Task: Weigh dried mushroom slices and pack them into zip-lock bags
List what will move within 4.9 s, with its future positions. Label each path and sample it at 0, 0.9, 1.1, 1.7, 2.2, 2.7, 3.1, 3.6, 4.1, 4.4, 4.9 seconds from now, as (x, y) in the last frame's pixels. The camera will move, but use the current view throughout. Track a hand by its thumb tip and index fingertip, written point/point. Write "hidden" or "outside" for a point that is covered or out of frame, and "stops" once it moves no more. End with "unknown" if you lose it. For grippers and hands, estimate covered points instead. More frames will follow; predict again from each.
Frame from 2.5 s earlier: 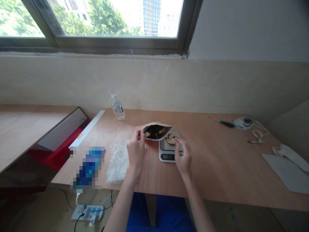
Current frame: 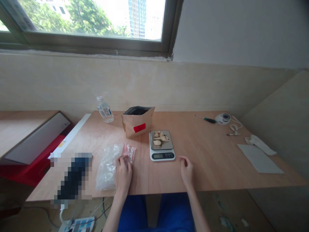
brown paper pouch with red label: (138, 123) (138, 123) (138, 123) (137, 123) (141, 135) (140, 134) (141, 133) (139, 133) (136, 123) (135, 119) (135, 119)
left hand: (127, 161)/(128, 158) (128, 162)/(129, 159) (128, 162)/(129, 159) (127, 162)/(129, 159) (135, 141)/(130, 136) (138, 143)/(137, 141) (134, 142)/(135, 140) (133, 140)/(134, 139) (121, 116)/(120, 113) (125, 125)/(117, 117) (128, 145)/(127, 140)
right hand: (183, 160)/(179, 159) (180, 156)/(176, 154) (164, 136)/(160, 129) (142, 120)/(138, 112) (147, 149)/(139, 149) (149, 154)/(139, 145) (145, 145)/(139, 141) (143, 141)/(138, 140) (164, 148)/(158, 145) (168, 147)/(164, 144) (181, 159)/(177, 153)

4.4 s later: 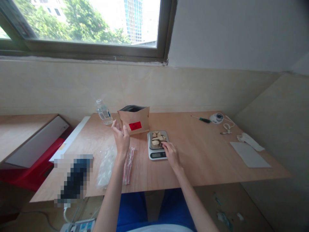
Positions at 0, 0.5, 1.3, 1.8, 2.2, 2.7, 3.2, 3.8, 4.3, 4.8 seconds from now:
brown paper pouch with red label: (134, 121) (134, 121) (141, 134) (129, 125) (132, 125) stops
clear zip-lock bag: hidden hidden hidden hidden hidden hidden hidden (117, 165) (148, 157) (147, 161)
left hand: (125, 126)/(117, 120) (127, 145)/(127, 140) (130, 146)/(131, 139) (115, 123)/(115, 123) (117, 123)/(117, 122) (121, 143)/(120, 142) (114, 165)/(111, 161) (118, 162)/(119, 162) (144, 163)/(143, 163) (135, 157)/(133, 156)
right hand: (166, 146)/(162, 143) (178, 157)/(174, 152) (171, 152)/(167, 148) (181, 159)/(179, 154) (181, 158)/(178, 154) (181, 158)/(179, 154) (182, 158)/(179, 154) (146, 169)/(140, 167) (148, 161)/(144, 161) (159, 156)/(157, 157)

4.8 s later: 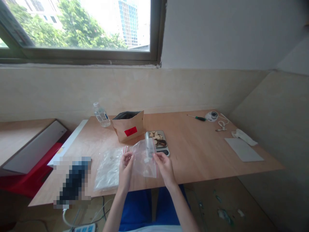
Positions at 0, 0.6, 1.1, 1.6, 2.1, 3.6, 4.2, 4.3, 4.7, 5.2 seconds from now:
clear zip-lock bag: (144, 159) (149, 156) (150, 157) (151, 154) (146, 149) (141, 147) (140, 148) (140, 148) (141, 150) (145, 153)
pale dried mushroom slice: (154, 142) (154, 142) (154, 142) hidden hidden hidden (154, 142) (154, 142) (157, 137) (143, 142)
dark-edged dried mushroom slice: (162, 144) (162, 144) (162, 144) (162, 144) (160, 143) (145, 148) hidden hidden hidden hidden
left hand: (132, 155)/(131, 155) (148, 159)/(149, 157) (149, 158)/(148, 163) (136, 151)/(137, 153) (137, 148)/(139, 148) (135, 148)/(136, 146) (131, 149)/(132, 149) (131, 149)/(132, 149) (133, 149)/(136, 149) (136, 150)/(139, 151)
right hand: (155, 153)/(154, 155) (151, 156)/(149, 157) (153, 158)/(155, 161) (167, 146)/(165, 148) (163, 142)/(162, 143) (147, 140)/(146, 148) (153, 146)/(153, 139) (153, 146)/(154, 139) (155, 140)/(156, 136) (141, 142)/(148, 138)

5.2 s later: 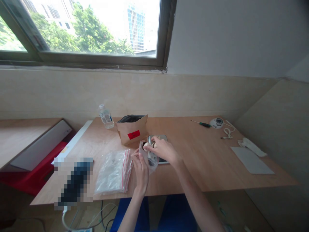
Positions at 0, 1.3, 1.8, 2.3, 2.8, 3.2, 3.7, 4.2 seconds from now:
clear zip-lock bag: (148, 158) (141, 156) (146, 156) (144, 155) (149, 157) (152, 161) (154, 159) (155, 159)
left hand: (139, 154)/(142, 155) (130, 154)/(132, 153) (136, 152)/(138, 154) (135, 152)/(137, 154) (137, 151)/(137, 148) (140, 151)/(144, 155) (139, 151)/(141, 152) (138, 150)/(141, 151)
right hand: (145, 146)/(151, 143) (156, 137)/(153, 133) (150, 142)/(149, 135) (152, 152)/(152, 141) (160, 152)/(154, 148) (165, 152)/(159, 149) (170, 152)/(165, 151) (174, 154)/(167, 155)

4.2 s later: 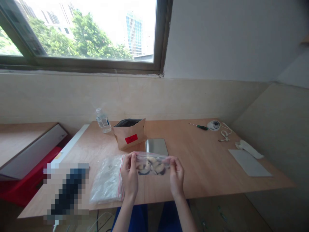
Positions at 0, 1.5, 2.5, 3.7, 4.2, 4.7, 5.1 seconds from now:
clear zip-lock bag: (153, 164) (155, 164) (154, 166) (156, 168) (157, 169) stops
left hand: (135, 155)/(138, 156) (137, 159)/(138, 160) (139, 160)/(140, 161) (144, 161)/(145, 163) (147, 164)/(148, 164) (144, 164)/(145, 164) (149, 165)/(150, 167)
right hand: (172, 158)/(165, 160) (174, 157)/(170, 157) (170, 157)/(168, 158) (168, 159)/(166, 159) (167, 162)/(166, 161) (166, 162)/(164, 162) (162, 164)/(161, 166)

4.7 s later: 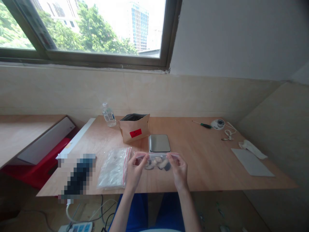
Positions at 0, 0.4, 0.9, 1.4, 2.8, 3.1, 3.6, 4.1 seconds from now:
clear zip-lock bag: (157, 162) (158, 162) (159, 163) (157, 163) (164, 159) (186, 149) (187, 152) (187, 146)
left hand: (148, 156)/(149, 156) (152, 157)/(153, 159) (154, 157)/(156, 157) (154, 158)/(155, 158) (145, 148)/(154, 155) (135, 144)/(143, 149) (127, 145)/(135, 150) (117, 135)/(124, 137)
right hand: (168, 155)/(167, 155) (165, 157)/(164, 159) (164, 158)/(163, 158) (160, 159)/(158, 160) (180, 146)/(173, 150) (197, 141)/(193, 145) (188, 147)/(189, 147) (191, 140)/(195, 138)

